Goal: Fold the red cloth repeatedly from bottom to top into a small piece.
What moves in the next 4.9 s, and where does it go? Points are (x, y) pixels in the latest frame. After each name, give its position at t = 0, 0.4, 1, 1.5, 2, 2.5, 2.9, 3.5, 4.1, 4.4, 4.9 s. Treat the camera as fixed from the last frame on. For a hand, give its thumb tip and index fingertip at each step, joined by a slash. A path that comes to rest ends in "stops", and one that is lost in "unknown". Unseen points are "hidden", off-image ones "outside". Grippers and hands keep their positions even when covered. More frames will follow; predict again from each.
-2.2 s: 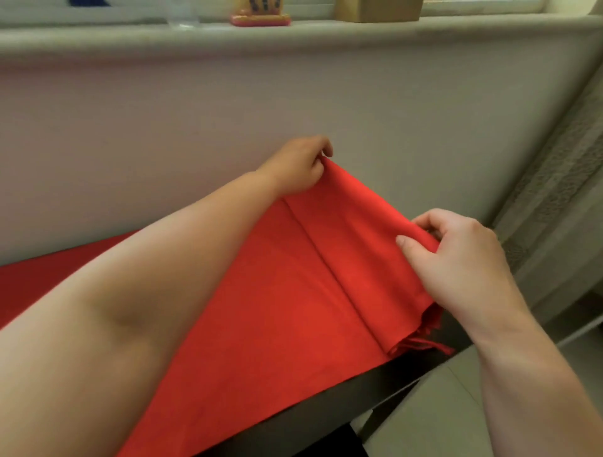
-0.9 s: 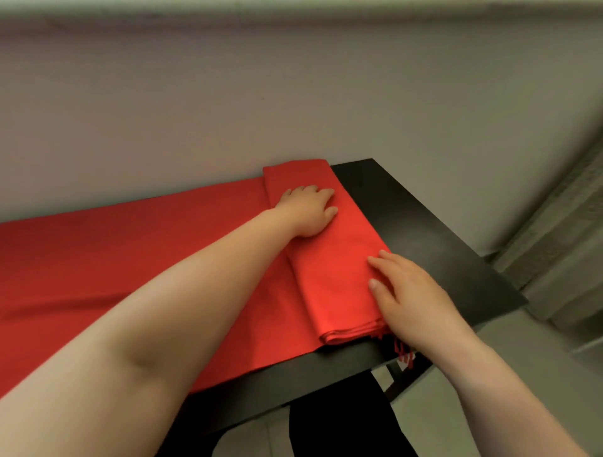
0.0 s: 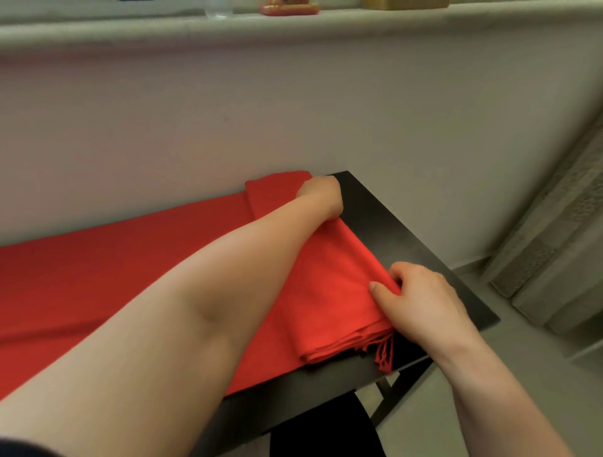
red fringed cloth: (297, 287) (268, 293) (172, 324) (90, 304) (101, 287) (244, 315) (281, 289) (164, 326) (104, 305) (127, 303) (140, 301)
left hand: (327, 201)/(325, 200) (315, 150)/(312, 166) (207, 226)/(197, 209) (244, 241)/(232, 213) (269, 220)/(247, 213) (271, 221)/(265, 197) (322, 163)/(329, 155) (195, 194)/(207, 200) (254, 248)/(251, 217) (273, 255)/(273, 226) (279, 257)/(277, 233)
right hand: (370, 275)/(395, 292) (389, 238)/(410, 243) (213, 371)/(217, 355) (232, 325)/(252, 280) (281, 306)/(290, 272) (288, 303)/(305, 295) (392, 242)/(403, 252) (208, 326)/(206, 300) (239, 321)/(256, 283) (313, 356)/(303, 314) (345, 364)/(340, 369)

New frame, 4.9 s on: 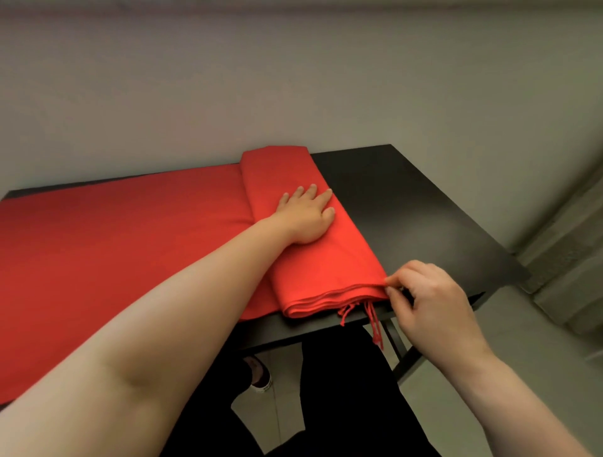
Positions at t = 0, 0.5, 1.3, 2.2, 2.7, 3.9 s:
red fringed cloth: (217, 226) (294, 248) (285, 236) (183, 277) (235, 256) (217, 252)
left hand: (330, 207)/(327, 188) (333, 177)/(306, 164) (319, 115)/(336, 113) (221, 188)/(211, 155) (267, 195)/(250, 182) (249, 125)/(269, 122)
right hand: (389, 291)/(386, 293) (341, 240)/(360, 248) (388, 193)/(401, 195) (214, 264)/(231, 250) (279, 261)/(298, 230) (284, 197)/(288, 189)

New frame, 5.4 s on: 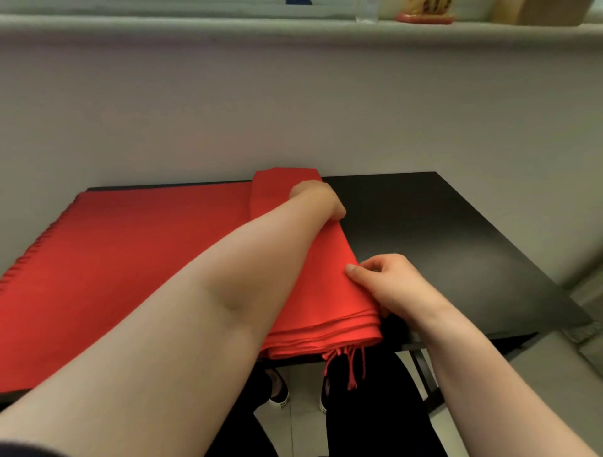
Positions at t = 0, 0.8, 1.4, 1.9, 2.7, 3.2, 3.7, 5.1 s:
red fringed cloth: (311, 269) (294, 253) (251, 256) (253, 264) (322, 254) (251, 258) (249, 264) (163, 265)
left hand: (334, 211)/(314, 200) (332, 146)/(345, 146) (249, 207)/(244, 186) (279, 214)/(274, 199) (348, 190)/(348, 180) (239, 159)/(262, 150) (217, 212)/(206, 186) (137, 215)/(143, 217)
right hand: (343, 266)/(347, 279) (372, 219)/(369, 208) (252, 277)/(256, 251) (314, 255)/(326, 236) (382, 252)/(374, 245) (246, 234)/(244, 213) (267, 254)/(279, 227) (185, 230)/(198, 214)

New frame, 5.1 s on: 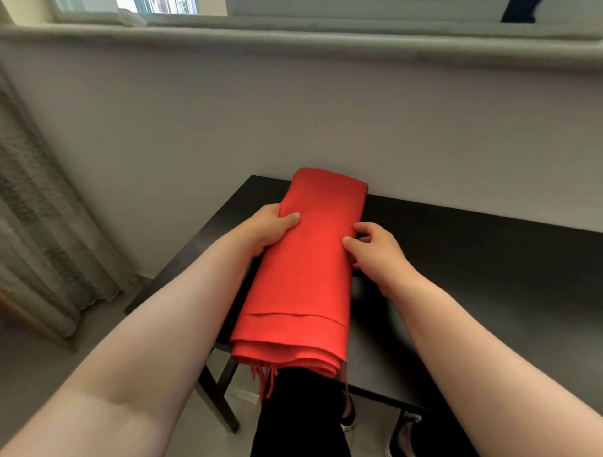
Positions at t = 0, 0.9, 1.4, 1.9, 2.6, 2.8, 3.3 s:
red fringed cloth: (309, 262) (313, 257) (314, 256) (342, 202) (304, 215) (296, 242) (274, 207)
left hand: (301, 211)/(300, 214) (299, 209)/(284, 194) (305, 218)/(312, 194) (311, 165)/(311, 146) (265, 170)/(288, 187) (274, 200)/(283, 215) (236, 203)/(239, 183)
right hand: (341, 237)/(350, 223) (345, 231)/(356, 223) (336, 245)/(355, 210) (363, 176)/(364, 164) (328, 191)/(323, 194) (301, 211)/(324, 212) (293, 214)/(297, 187)

